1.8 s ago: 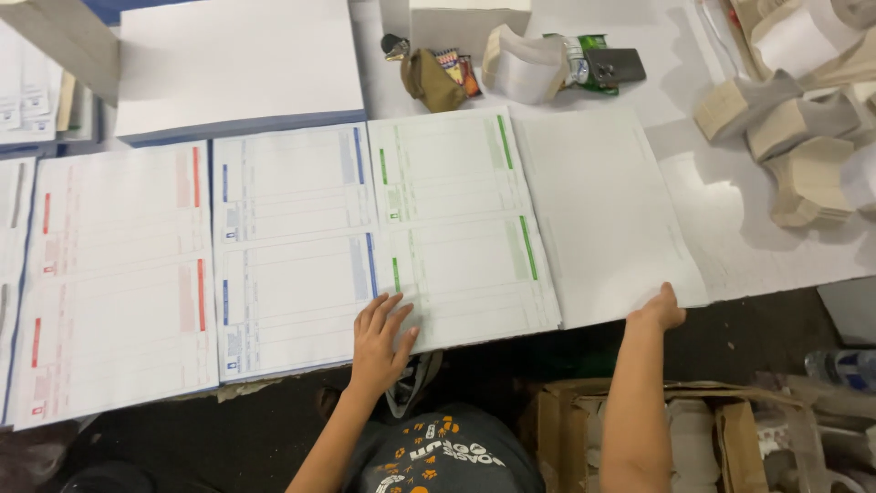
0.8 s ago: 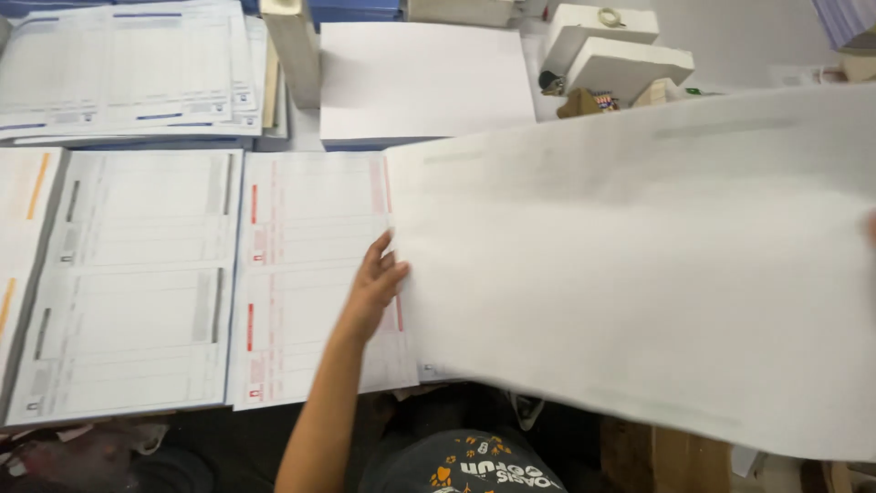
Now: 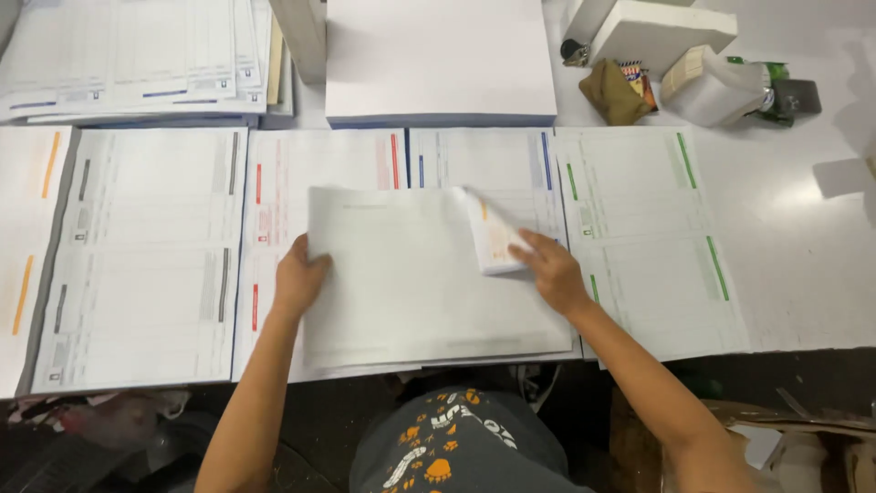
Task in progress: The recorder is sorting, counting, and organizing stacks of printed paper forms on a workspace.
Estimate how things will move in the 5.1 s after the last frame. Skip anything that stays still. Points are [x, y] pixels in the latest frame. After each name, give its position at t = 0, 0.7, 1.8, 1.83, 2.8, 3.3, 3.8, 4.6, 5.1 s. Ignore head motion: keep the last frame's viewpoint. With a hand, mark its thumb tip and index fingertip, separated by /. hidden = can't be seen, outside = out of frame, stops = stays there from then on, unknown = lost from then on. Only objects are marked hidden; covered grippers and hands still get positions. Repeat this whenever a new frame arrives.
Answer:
stack of orange-printed paper forms: [435, 281] [452, 278] [451, 258] [449, 263] [451, 223] [446, 235] [426, 290] [410, 268] [416, 238]
left hand: [328, 256]/[321, 242] [363, 276]/[359, 233] [254, 283]/[252, 267] [253, 283]/[248, 262] [289, 234]/[277, 216] [293, 250]/[284, 233] [312, 260]/[312, 246] [299, 258]/[295, 259] [252, 295]/[251, 283]
right hand: [536, 250]/[513, 242] [533, 242]/[532, 220] [638, 272]/[641, 255] [639, 273]/[643, 255] [608, 225]/[618, 198] [600, 239]/[603, 222] [539, 258]/[507, 252] [527, 228]/[525, 226] [579, 279]/[576, 267]

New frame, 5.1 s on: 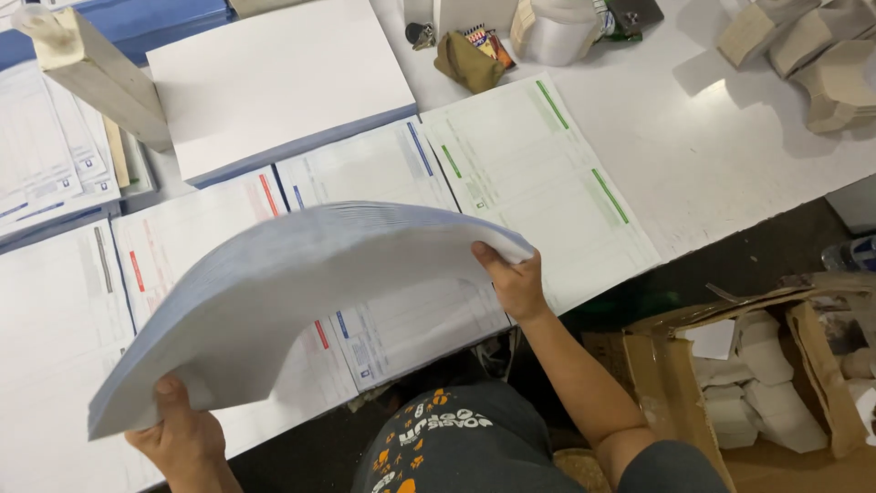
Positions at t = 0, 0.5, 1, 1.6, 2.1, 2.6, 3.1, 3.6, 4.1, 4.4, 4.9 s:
stack of orange-printed paper forms: [312, 274] [302, 255] [351, 286] [345, 300] [381, 330] [249, 284] [287, 244] [211, 173] [315, 310] [314, 312] [355, 302]
left hand: [168, 390]/[166, 379] [185, 299]/[179, 284] [263, 344]/[309, 352] [253, 291]/[249, 284] [290, 301]/[263, 276] [119, 367]/[130, 345] [169, 349]/[188, 355] [124, 258]/[146, 271] [379, 378]/[377, 340] [329, 353]/[302, 326] [232, 323]/[223, 324]
right hand: [476, 253]/[472, 243] [459, 290]/[456, 264] [434, 318]/[430, 308] [420, 251]/[423, 222] [354, 242]/[343, 222] [392, 197]/[372, 197] [426, 190]/[408, 179] [344, 97]/[348, 69] [428, 248]/[421, 247] [425, 254]/[421, 247] [437, 230]/[438, 223]

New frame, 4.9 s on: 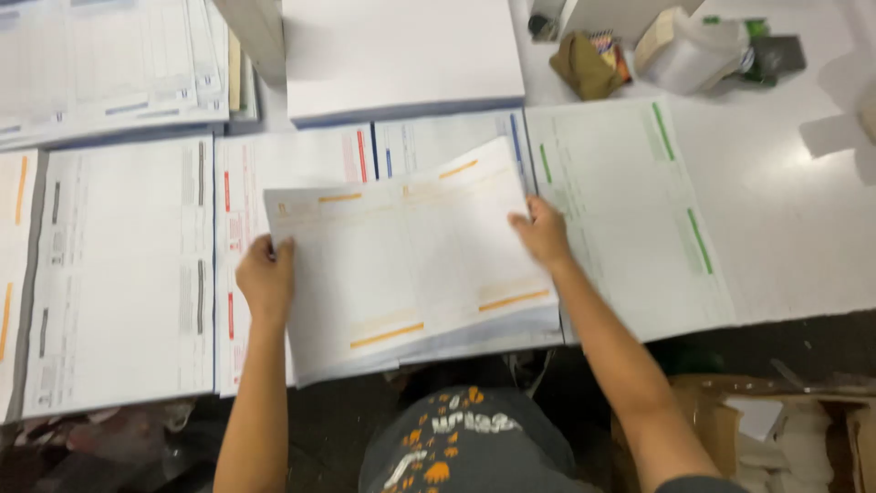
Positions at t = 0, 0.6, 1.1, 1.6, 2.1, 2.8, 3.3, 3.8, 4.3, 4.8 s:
stack of orange-printed paper forms: [411, 263] [414, 222] [421, 231] [441, 248] [421, 255] [417, 243] [424, 245] [420, 243] [411, 256] [413, 255]
left hand: [295, 248]/[285, 246] [236, 278]/[236, 268] [269, 267]/[253, 243] [283, 272]/[267, 249] [276, 286]/[260, 264] [273, 276]/[255, 261] [288, 285]/[278, 268] [303, 261]/[294, 253] [320, 265]/[271, 250] [321, 261]/[275, 249]
right hand: [510, 217]/[513, 211] [577, 217]/[575, 202] [575, 220]/[579, 198] [598, 230]/[600, 201] [577, 222]/[581, 211] [566, 218]/[572, 199] [577, 217]/[573, 202] [522, 216]/[528, 202] [505, 214]/[506, 210] [504, 221]/[506, 212]

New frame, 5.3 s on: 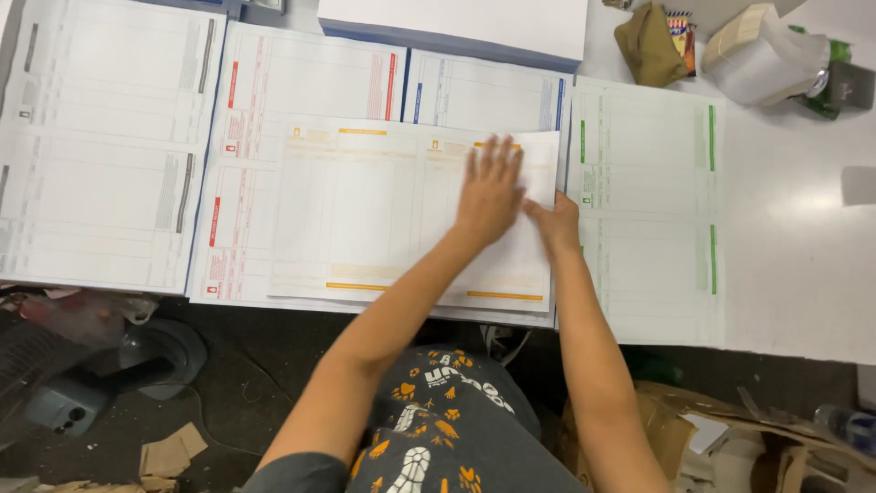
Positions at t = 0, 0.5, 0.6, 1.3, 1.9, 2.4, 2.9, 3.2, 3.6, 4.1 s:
stack of orange-printed paper forms: [418, 214] [423, 217] [423, 219] [421, 216] [434, 152] [434, 117] [429, 116] [418, 174] [424, 181] [455, 93]
left hand: [511, 186]/[505, 148] [376, 158]/[349, 125] [350, 153]/[322, 124] [314, 176]/[275, 150] [281, 134]/[283, 128] [268, 124]/[258, 107] [289, 166]/[284, 156] [308, 202]/[298, 202] [305, 207]/[303, 206] [307, 127]/[303, 123]
right hand: [523, 201]/[528, 190] [528, 201]/[531, 188] [529, 201]/[532, 189] [532, 210]/[539, 194] [571, 164]/[582, 152] [575, 156]/[587, 140] [552, 174]/[561, 162] [531, 202]/[532, 195] [538, 233]/[540, 225] [575, 179]/[580, 172]

